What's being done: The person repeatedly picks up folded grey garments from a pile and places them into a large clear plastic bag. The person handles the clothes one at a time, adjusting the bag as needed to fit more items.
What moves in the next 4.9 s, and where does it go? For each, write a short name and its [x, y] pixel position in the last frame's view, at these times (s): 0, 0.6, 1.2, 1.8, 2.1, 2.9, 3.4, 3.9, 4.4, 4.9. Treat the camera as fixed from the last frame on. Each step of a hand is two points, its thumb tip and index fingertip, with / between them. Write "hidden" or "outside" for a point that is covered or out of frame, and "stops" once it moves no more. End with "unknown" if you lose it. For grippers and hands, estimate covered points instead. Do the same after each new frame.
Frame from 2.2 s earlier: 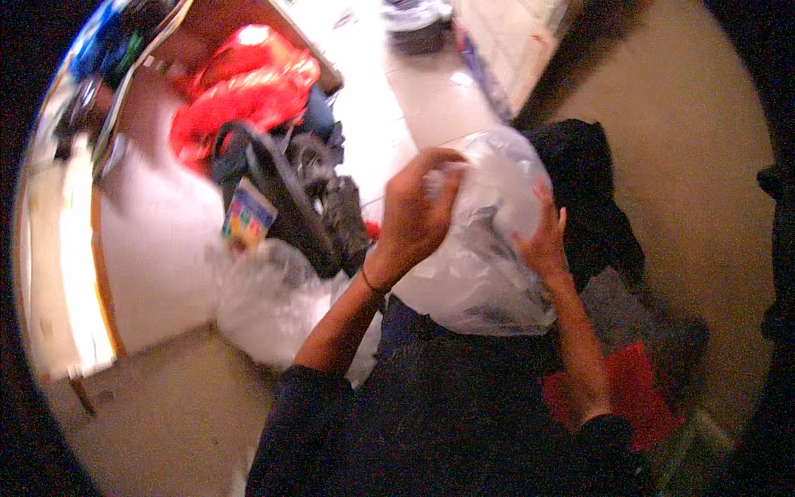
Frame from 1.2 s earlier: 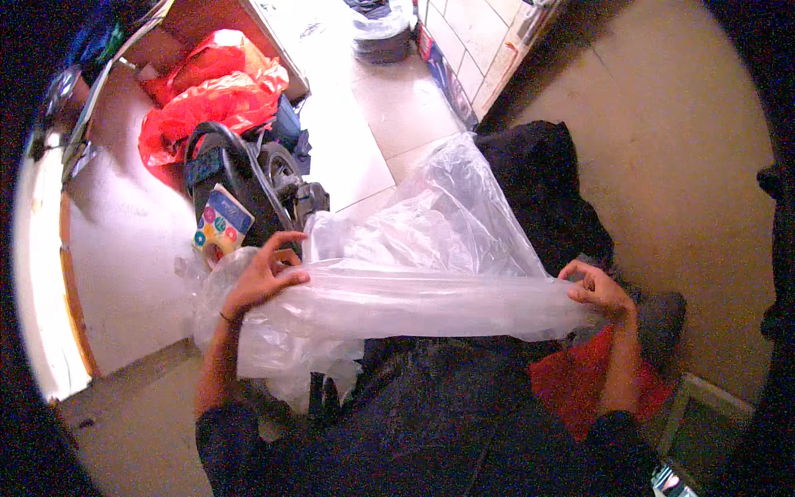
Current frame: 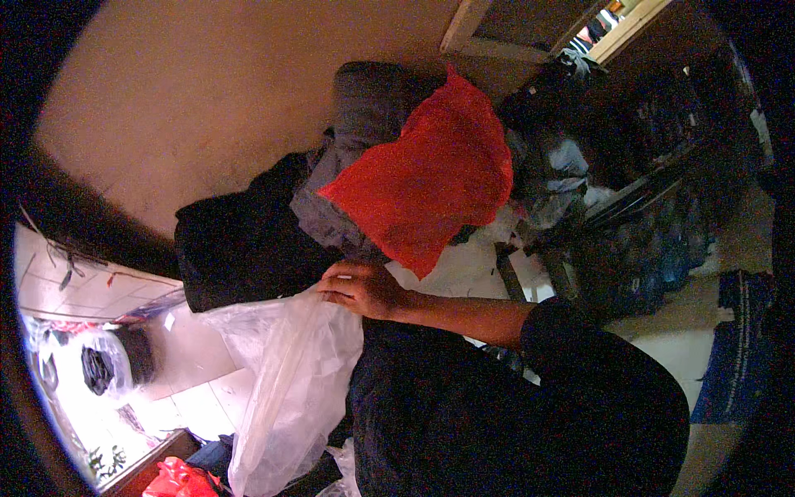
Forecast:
large clear plastic bag: [292, 379] [345, 353] [256, 457] [295, 429] [214, 419] [207, 405] [167, 423] [151, 413] [136, 426] [152, 428]
left hand: [248, 403]/[219, 388] [275, 495]/[229, 479] outside outside outside [267, 488]/[260, 487] outside [188, 493]/[190, 483] outside outside
right hand: [328, 300]/[326, 290] [396, 172]/[390, 176] [303, 201]/[276, 177] [317, 320]/[321, 316] [185, 259]/[173, 248] [209, 295]/[207, 295] [151, 302]/[132, 292] [123, 325]/[134, 325] [112, 300]/[91, 294] [117, 318]/[125, 307]

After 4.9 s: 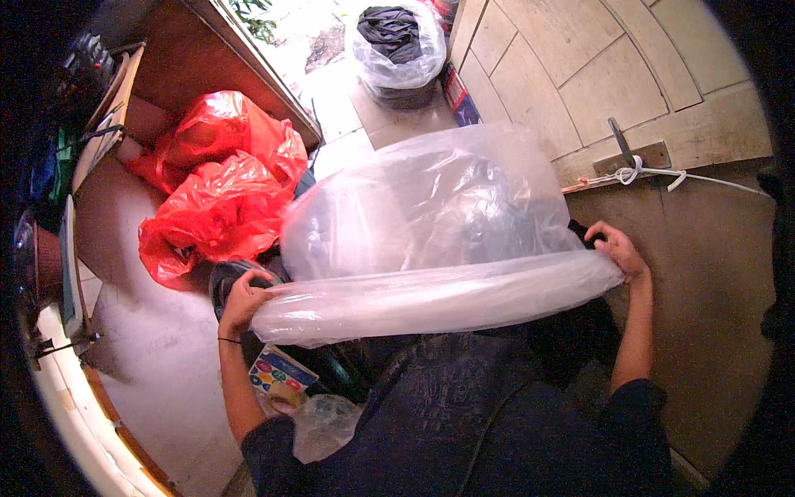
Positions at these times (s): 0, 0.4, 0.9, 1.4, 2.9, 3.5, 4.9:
large clear plastic bag: [435, 242] [438, 187] [437, 233] [434, 201] [430, 214] [421, 271] [412, 196]
left hand: [278, 281]/[276, 271] [265, 239]/[238, 221] [255, 245]/[253, 240] [262, 200]/[256, 198] [255, 224]/[244, 207] [243, 263]/[254, 257] [376, 194]/[364, 188]
right hand: [590, 242]/[583, 231] [602, 198]/[610, 177] [612, 218]/[605, 216] [588, 190]/[593, 174] [596, 209]/[608, 193] [615, 228]/[604, 231] [422, 248]/[422, 248]

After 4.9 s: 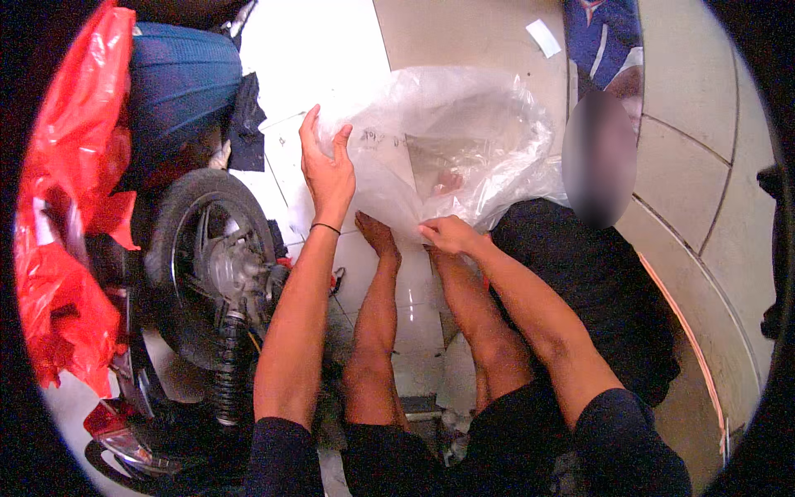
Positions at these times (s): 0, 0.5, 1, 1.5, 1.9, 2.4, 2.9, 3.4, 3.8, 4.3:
large clear plastic bag: [435, 149] [416, 134] [437, 158] stops
folded grey garments: hidden hidden hidden [578, 472] [578, 472] [578, 472] [578, 472] [571, 481] [560, 487] [554, 491]
left hand: [344, 130]/[314, 110] [308, 137]/[284, 127] [416, 288]/[409, 272] outside outside outside [625, 487]/[632, 475] outside/[608, 492] outside/[582, 483] outside
right hand: [424, 230]/[425, 219] [462, 167]/[466, 153] [457, 370]/[450, 349] unknown

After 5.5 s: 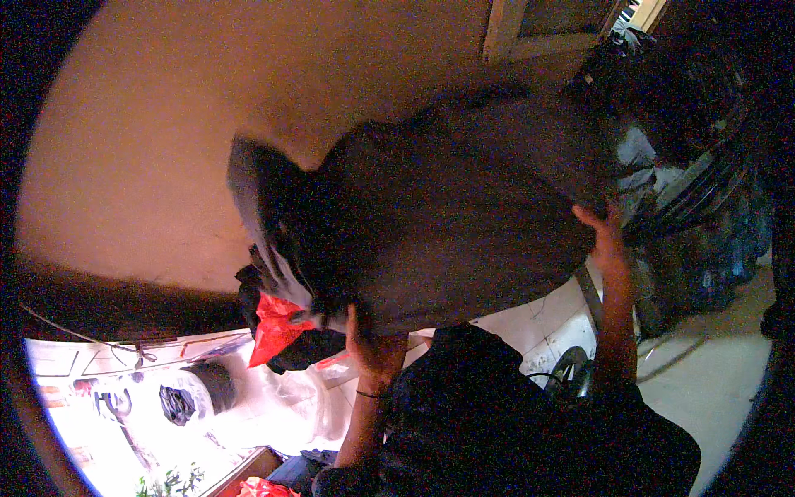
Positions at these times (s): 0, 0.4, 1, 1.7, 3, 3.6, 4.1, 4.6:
folded grey garments: [435, 224] [437, 226] [431, 226] [434, 224] [431, 227] [437, 259] [437, 245] [422, 269]
left hand: [360, 314]/[375, 291] [386, 309]/[383, 301] [383, 244]/[377, 222] [382, 239]/[375, 215] [378, 232]/[379, 203] [356, 272]/[350, 246] [395, 320]/[397, 320] [385, 314]/[343, 306]
right hand: [570, 213]/[585, 191] [523, 203]/[533, 188] [478, 182]/[481, 172] [481, 183]/[483, 169] [496, 258]/[487, 237] [531, 245]/[515, 211] [549, 260]/[544, 263] [532, 251]/[541, 222]

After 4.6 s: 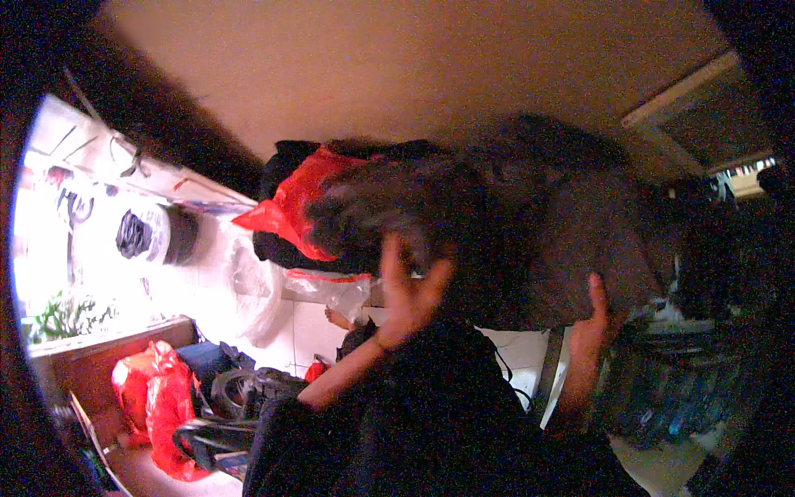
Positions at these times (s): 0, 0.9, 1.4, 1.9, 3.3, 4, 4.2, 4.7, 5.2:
small red plastic bag: [296, 201] [328, 193] [333, 178] [264, 200] stops
folded grey garments: [484, 242] [445, 246] [417, 147] [332, 202] stops
notebook with colourful circles: hidden [239, 469] [239, 469] [239, 469] [239, 469] [239, 470] [242, 472] [245, 470] [259, 484]
roll of packing tape: hidden hidden hidden hidden [247, 492] [252, 481] [262, 479] [269, 480] [272, 485]
left hand: [451, 260]/[414, 228] [315, 217]/[282, 218] [357, 207]/[348, 201] [314, 323]/[313, 324] [334, 323]/[331, 318] [241, 468]/[241, 479] [262, 468]/[260, 481] [271, 467]/[266, 478] [270, 466]/[267, 483]
right hand: [578, 287]/[594, 270] [516, 256]/[495, 242] [521, 220]/[499, 201] [349, 293]/[348, 293] [363, 327]/[347, 315] [297, 320]/[289, 303] [237, 378]/[238, 372] [243, 448]/[243, 442] [254, 459]/[250, 457]

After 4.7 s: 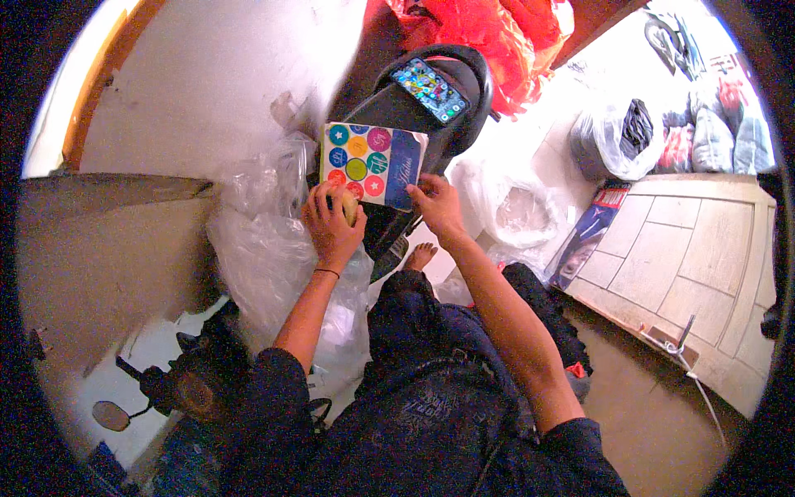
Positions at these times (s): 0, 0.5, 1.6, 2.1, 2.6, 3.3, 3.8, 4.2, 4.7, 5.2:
folded grey garments: [481, 489] [481, 489] [481, 489] [481, 489] [481, 489] [481, 489] outside outside [560, 408] [588, 282]
notebook with colourful circles: [373, 165] [342, 183] [374, 164] [411, 207] hidden hidden hidden hidden [396, 176] [396, 176]
roll of packing tape: [342, 206] [333, 209] [356, 177] hidden hidden hidden hidden hidden [352, 199] [352, 199]
left hand: [358, 208]/[342, 188] [361, 212]/[334, 186] [374, 184]/[359, 158] [475, 226]/[485, 199] [495, 444]/[504, 450] outside/[437, 491] [469, 489]/[473, 472] outside [551, 460]/[559, 436] [613, 331]/[604, 314]
right hand: [408, 188]/[413, 186] [394, 217]/[400, 212] [472, 299]/[475, 290] [458, 449]/[455, 444] outside/[403, 493] outside outside outside [498, 463]/[497, 451] [566, 332]/[557, 325]

